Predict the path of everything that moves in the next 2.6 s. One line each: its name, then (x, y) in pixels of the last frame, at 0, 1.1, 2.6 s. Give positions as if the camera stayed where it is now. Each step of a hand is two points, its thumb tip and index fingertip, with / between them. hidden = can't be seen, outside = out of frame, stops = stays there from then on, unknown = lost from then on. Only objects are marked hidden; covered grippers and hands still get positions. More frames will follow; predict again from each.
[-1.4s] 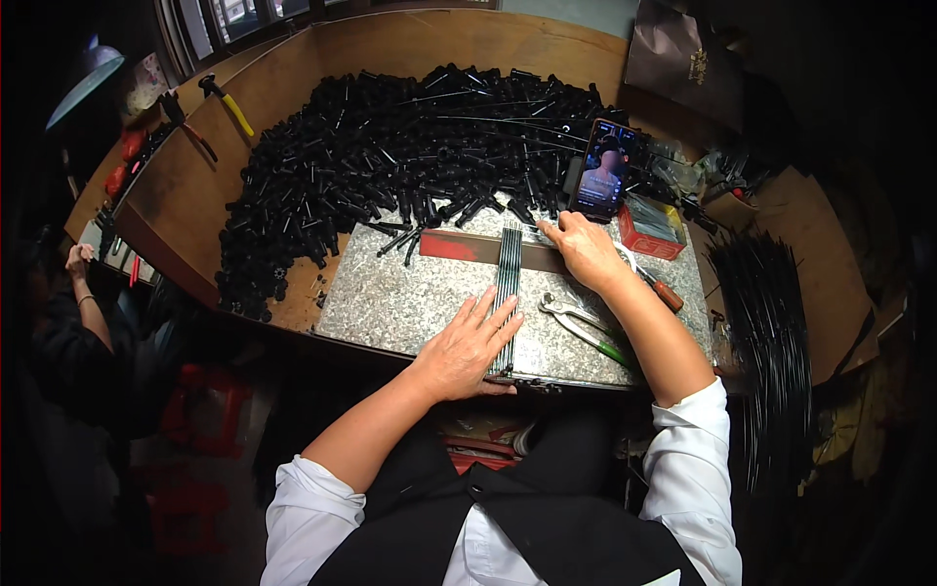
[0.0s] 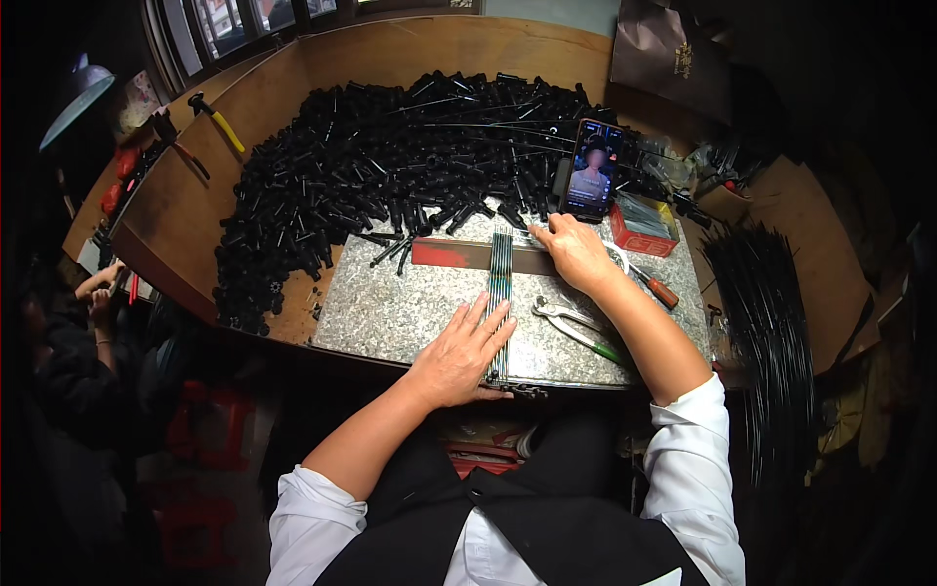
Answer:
right hand: (554, 243)/(535, 226) (550, 243)/(533, 227) (536, 237)/(518, 223)

